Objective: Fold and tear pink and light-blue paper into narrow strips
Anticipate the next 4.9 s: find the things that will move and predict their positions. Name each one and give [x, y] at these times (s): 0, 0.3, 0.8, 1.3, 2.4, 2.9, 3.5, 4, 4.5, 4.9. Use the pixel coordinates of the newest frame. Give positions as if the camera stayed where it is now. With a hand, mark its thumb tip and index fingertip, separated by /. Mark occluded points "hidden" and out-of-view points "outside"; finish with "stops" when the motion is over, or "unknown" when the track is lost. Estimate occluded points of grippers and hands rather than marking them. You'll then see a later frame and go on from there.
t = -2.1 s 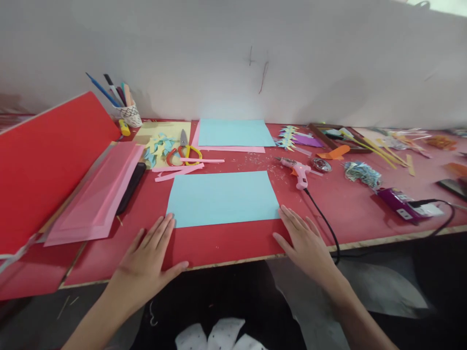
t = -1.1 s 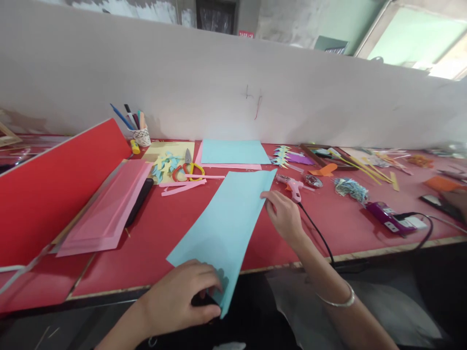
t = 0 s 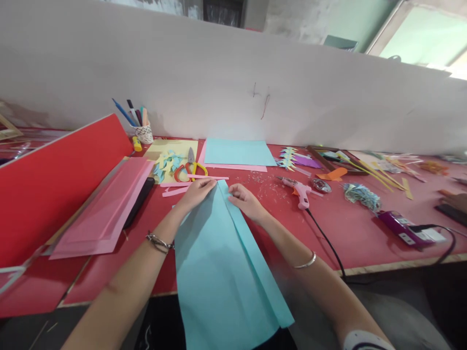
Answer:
light-blue paper sheet: [225, 268] [224, 272] [222, 274] [221, 274] [216, 272] [218, 271] [220, 264] [221, 267] [221, 265] [220, 261]
left hand: [217, 180]/[213, 189] [218, 184]/[219, 191] [222, 190]/[221, 197] [230, 185]/[224, 194] [222, 187]/[215, 196] [223, 185]/[215, 196] [215, 181]/[208, 192] [216, 180]/[208, 191] [212, 179]/[205, 189] [208, 177]/[201, 188]
right hand: [226, 197]/[230, 194] [218, 192]/[227, 190] [233, 184]/[236, 192] [231, 186]/[234, 192] [222, 188]/[228, 199] [227, 192]/[230, 203] [223, 187]/[225, 201] [225, 195]/[227, 205] [223, 196]/[226, 208] [223, 188]/[221, 203]

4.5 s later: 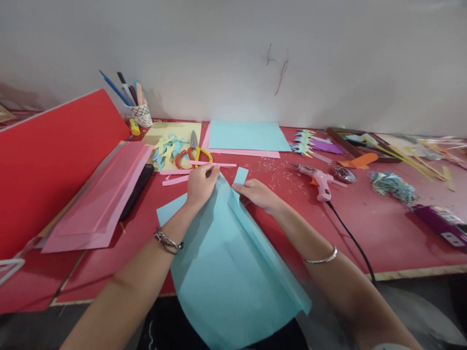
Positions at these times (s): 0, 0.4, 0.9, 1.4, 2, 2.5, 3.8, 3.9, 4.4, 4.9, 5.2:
light-blue paper sheet: [228, 262] [226, 258] [225, 257] [223, 250] [222, 250] [220, 245] [212, 224] [212, 224] [212, 221] stops
light-blue paper strip: [238, 185] [237, 183] [238, 185] [243, 183] [236, 187] [242, 183] [248, 180] [244, 179] [239, 175] [239, 174] [247, 170]
left hand: [216, 166]/[209, 178] [212, 164]/[204, 177] [211, 164]/[206, 176] [199, 159]/[192, 172] [198, 159]/[192, 172] [191, 156]/[186, 170] [171, 152]/[171, 165] [171, 152]/[170, 165] [168, 152]/[167, 166] stops
right hand: [230, 186]/[233, 199] [230, 176]/[228, 194] [230, 188]/[235, 199] [237, 179]/[240, 196] [230, 190]/[241, 202] [239, 191]/[249, 204] [243, 177]/[255, 189] [240, 175]/[251, 190] [236, 179]/[251, 190] [237, 184]/[249, 193] [244, 180]/[257, 188]

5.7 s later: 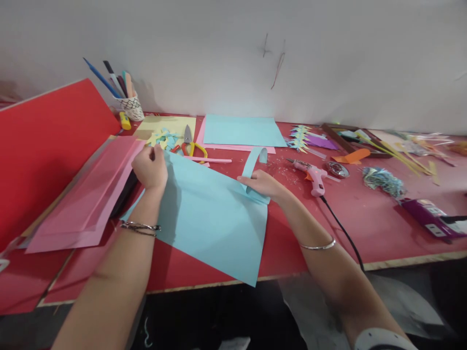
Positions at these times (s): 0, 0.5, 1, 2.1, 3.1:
light-blue paper sheet: [204, 214] [203, 210] [202, 207] [203, 203] [177, 240]
light-blue paper strip: [250, 166] [256, 167] [258, 173] [262, 164] [241, 155]
left hand: [156, 147]/[157, 160] [154, 147]/[155, 160] [151, 148]/[153, 161] [146, 149]/[150, 160] [123, 192]/[119, 203]
right hand: [236, 179]/[251, 187] [243, 178]/[249, 183] [237, 181]/[252, 186] [248, 174]/[249, 178] [232, 177]/[245, 188]

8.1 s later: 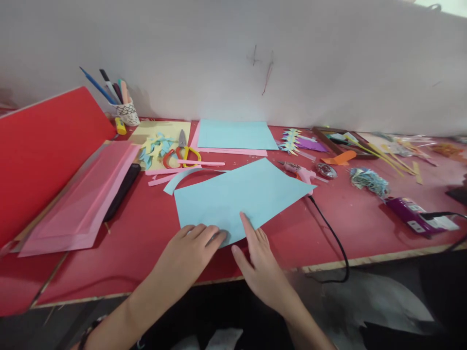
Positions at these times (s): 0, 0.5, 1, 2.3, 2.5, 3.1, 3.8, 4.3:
light-blue paper sheet: [237, 200] [223, 208] stops
left hand: [204, 241]/[220, 236] [183, 245]/[203, 240] [205, 243]/[204, 251] [182, 240]/[182, 246] [180, 241]/[184, 246] [177, 246]/[181, 241] [169, 242]/[163, 254] [169, 241]/[162, 255]
right hand: [234, 246]/[239, 213] [236, 244]/[228, 243] [230, 237]/[230, 243] [228, 231]/[236, 239] [228, 231]/[236, 239] [214, 242]/[216, 245] [200, 237]/[204, 247] [201, 233]/[207, 242]

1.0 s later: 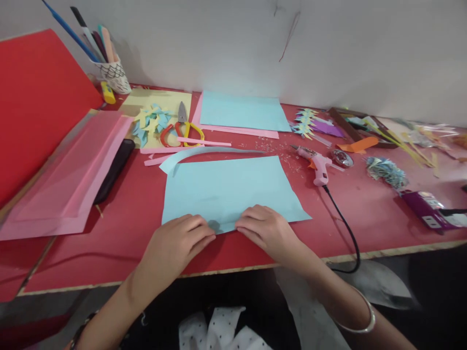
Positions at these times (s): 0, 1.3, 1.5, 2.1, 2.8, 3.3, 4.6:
left hand: [210, 233]/[209, 239] [185, 229]/[185, 234] [183, 231]/[186, 233] [180, 235]/[184, 229] [170, 230]/[164, 242] [170, 230]/[163, 243] [201, 266]/[204, 241]
right hand: [238, 227]/[236, 232] [236, 220]/[243, 228] [235, 220]/[242, 228] [219, 231]/[221, 234] [204, 226]/[209, 235] [205, 220]/[211, 229] [206, 224]/[210, 230]

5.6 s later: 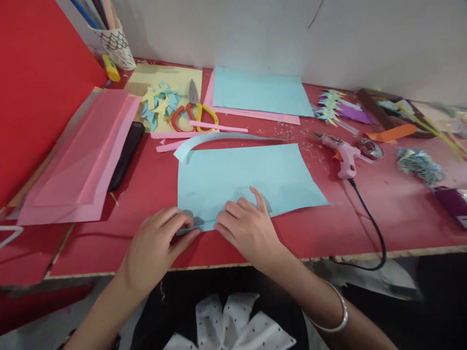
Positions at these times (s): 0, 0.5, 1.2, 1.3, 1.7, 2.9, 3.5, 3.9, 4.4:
left hand: [198, 229]/[188, 233] [194, 225]/[179, 234] [183, 228]/[178, 230] [184, 228]/[178, 230] [181, 229]/[174, 233] [186, 231]/[201, 220] [225, 220]/[220, 226] stops
right hand: [217, 219]/[222, 227] [216, 218]/[223, 227] [191, 228]/[214, 223] [192, 226]/[214, 223] [218, 217]/[224, 225] [240, 216]/[242, 223] [258, 212]/[260, 219] [271, 209]/[273, 216] [280, 208]/[283, 216]

